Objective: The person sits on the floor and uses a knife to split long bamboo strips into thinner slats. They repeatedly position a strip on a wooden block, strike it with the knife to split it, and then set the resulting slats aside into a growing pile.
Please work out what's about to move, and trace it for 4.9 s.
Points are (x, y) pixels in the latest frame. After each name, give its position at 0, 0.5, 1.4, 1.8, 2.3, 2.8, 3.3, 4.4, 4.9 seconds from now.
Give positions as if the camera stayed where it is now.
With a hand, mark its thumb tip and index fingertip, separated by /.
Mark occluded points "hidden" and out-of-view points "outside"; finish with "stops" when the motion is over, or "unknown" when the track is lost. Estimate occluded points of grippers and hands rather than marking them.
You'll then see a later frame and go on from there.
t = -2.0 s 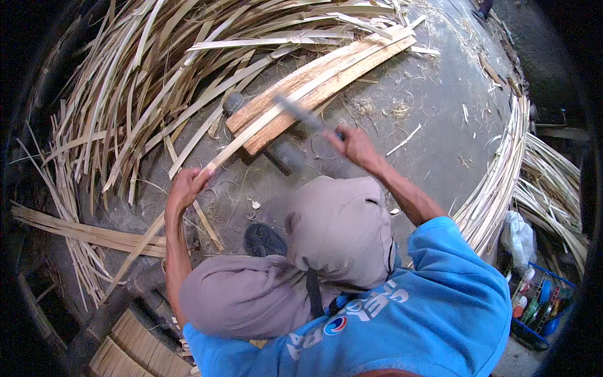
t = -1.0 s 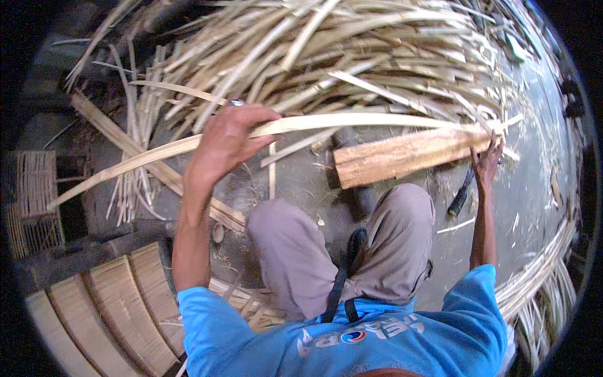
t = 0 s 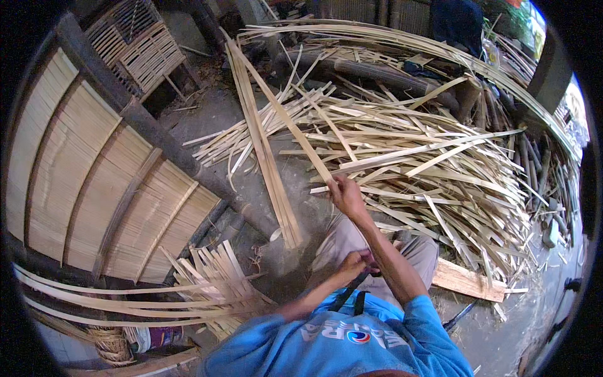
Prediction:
long thin bamboo strip: (303, 141) (302, 153) (257, 142) (263, 146) (272, 176) (268, 143) stops
long thin bamboo strip: hidden hidden hidden hidden hidden hidden (133, 317) (134, 201) (434, 225)
left hand: (372, 257)/(377, 254) (341, 239)/(347, 241) (269, 209)/(275, 217) (283, 219)/(287, 222) (287, 231)/(288, 229) (288, 237)/(290, 243) (197, 299)/(196, 296) (163, 209)/(164, 204) (391, 242)/(393, 231)
right hand: (330, 184)/(331, 185) (327, 191)/(325, 189) (357, 235)/(352, 237) (365, 235)/(359, 237) (366, 241)/(361, 242) (363, 236)/(358, 238) (351, 233)/(345, 235) (369, 238)/(363, 242) (478, 241)/(464, 224)

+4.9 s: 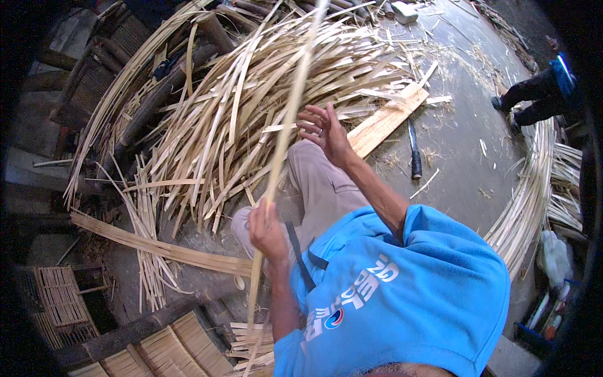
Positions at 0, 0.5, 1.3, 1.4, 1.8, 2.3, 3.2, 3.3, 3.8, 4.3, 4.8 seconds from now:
knife with black handle: (414, 149) (414, 149) (410, 141) (414, 142) (409, 150) (361, 169) (382, 140) (361, 154) (363, 162) (356, 162) (349, 178)
long thin bamboo strip: (281, 151) (308, 157) (315, 159) (314, 168) (316, 190) (321, 185) (320, 193) (318, 193) (318, 193) (316, 190) (322, 187)
left hand: (272, 206)/(262, 198) (292, 206)/(283, 196) (290, 179)/(286, 192) (294, 187)/(290, 199) (300, 208)/(297, 220) (301, 209)/(296, 215) (276, 247)/(273, 257) (278, 244)/(276, 249) (293, 223)/(290, 216) (292, 225)/(288, 214) (292, 218)/(291, 212)
right hand: (329, 105)/(306, 111) (329, 120)/(326, 118) (407, 154)/(416, 150) (413, 158)/(423, 154) (408, 165)/(413, 165) (364, 185)/(373, 182) (386, 153)/(394, 156) (372, 169)/(380, 171) (370, 180)/(377, 181) (363, 177)/(369, 176) (368, 182)/(372, 177)

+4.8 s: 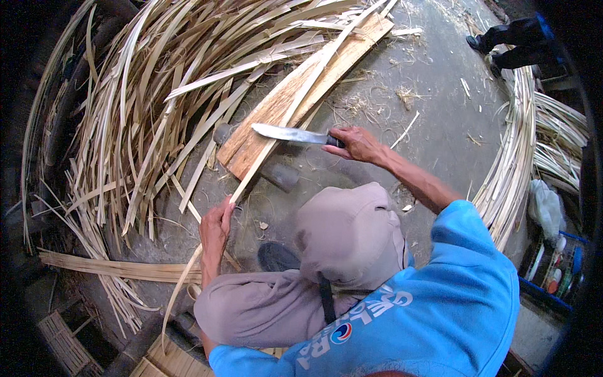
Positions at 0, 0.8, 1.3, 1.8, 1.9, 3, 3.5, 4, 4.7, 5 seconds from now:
knife with black handle: (300, 136) (328, 91) (345, 71) (327, 105) (307, 139) (326, 95) (327, 98) (271, 177) (324, 100) (368, 71)
long thin bamboo strip: (264, 154) (260, 161) (258, 162) (256, 165) (256, 166) (240, 148) (240, 169) (258, 163) (266, 161) (260, 154)
left hand: (231, 205)/(228, 197) (242, 204)/(234, 212) (244, 203)/(237, 205) (224, 233)/(223, 244) (226, 232)/(225, 243) (202, 215)/(188, 204) (211, 240)/(209, 243) (251, 191)/(245, 200) (244, 223)/(240, 232) (215, 243)/(204, 234)
right hand: (330, 137)/(334, 130) (329, 118)/(337, 117) (348, 91)/(359, 92) (335, 120)/(337, 133) (321, 151)/(328, 154) (339, 119)/(351, 112) (329, 119)/(344, 119) (299, 189)/(311, 179) (335, 114)/(345, 116) (368, 83)/(375, 96)

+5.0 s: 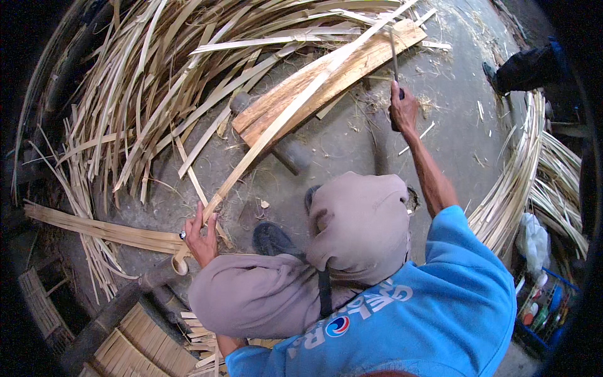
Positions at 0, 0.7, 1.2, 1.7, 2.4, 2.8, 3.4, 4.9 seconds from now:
knife with black handle: (395, 71) (302, 132) (349, 75) (339, 85) (371, 77) (387, 78) (385, 61) (272, 139)
long thin bamboo strip: (273, 131) (274, 135) (262, 130) (263, 130) (263, 123) (261, 126) (247, 142) (247, 148)
left hand: (211, 216)/(201, 205) (241, 166)/(235, 183) (169, 220)/(167, 233) (218, 165)/(207, 186) (184, 186)/(184, 191) (196, 174)/(185, 193) (156, 225)/(149, 241) (232, 164)/(227, 169)
right hand: (393, 83)/(396, 96) (331, 139)/(341, 137) (359, 91)/(367, 100) (355, 102)/(363, 111) (373, 86)/(377, 99) (383, 90)/(387, 100) (390, 83)/(397, 96) (298, 155)/(309, 151)

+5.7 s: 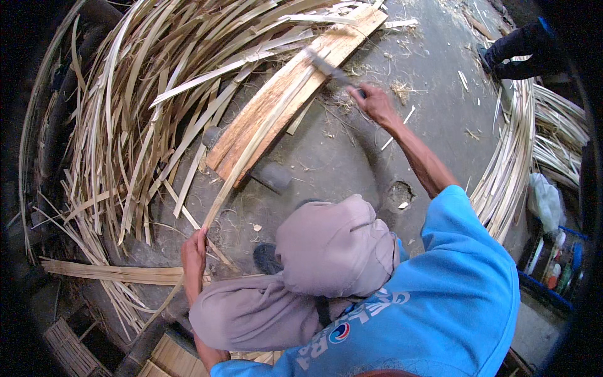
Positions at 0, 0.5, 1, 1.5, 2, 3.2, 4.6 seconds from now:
knife with black handle: (335, 74) (302, 117) (317, 102) (349, 74) (331, 96) (298, 120) (334, 79)
long thin bamboo strip: (234, 175) (230, 160) (231, 163) (235, 163) (242, 176) (239, 175) (231, 166)
left hand: (202, 231)/(204, 237) (212, 190)/(209, 176) (209, 193)/(207, 181) (215, 194)/(211, 182) (231, 208)/(225, 193) (222, 216)/(218, 203) (211, 210)/(210, 192)
right hand: (350, 88)/(362, 96) (327, 130)/(338, 126) (338, 117)/(350, 116) (353, 91)/(362, 100) (352, 112)/(364, 112) (322, 132)/(337, 127) (342, 94)/(354, 104)

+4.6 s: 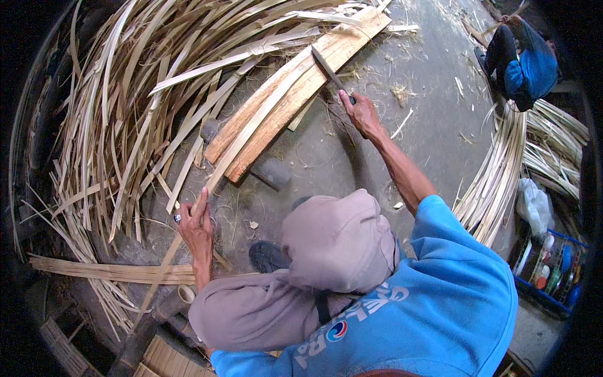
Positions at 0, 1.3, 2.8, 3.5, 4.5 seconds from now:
knife with black handle: (333, 77) (281, 125) (342, 126) (338, 121) (338, 121)
long thin bamboo strip: (226, 162) (226, 167) (234, 131) (249, 135) (233, 160)
left hand: (205, 208)/(205, 189) (208, 200)/(203, 209) (228, 140)/(226, 163) (242, 145)/(240, 165) (252, 143)/(251, 151)
right hand: (341, 93)/(351, 103) (295, 135)/(310, 133) (340, 129)/(351, 133) (362, 57)/(368, 68) outside

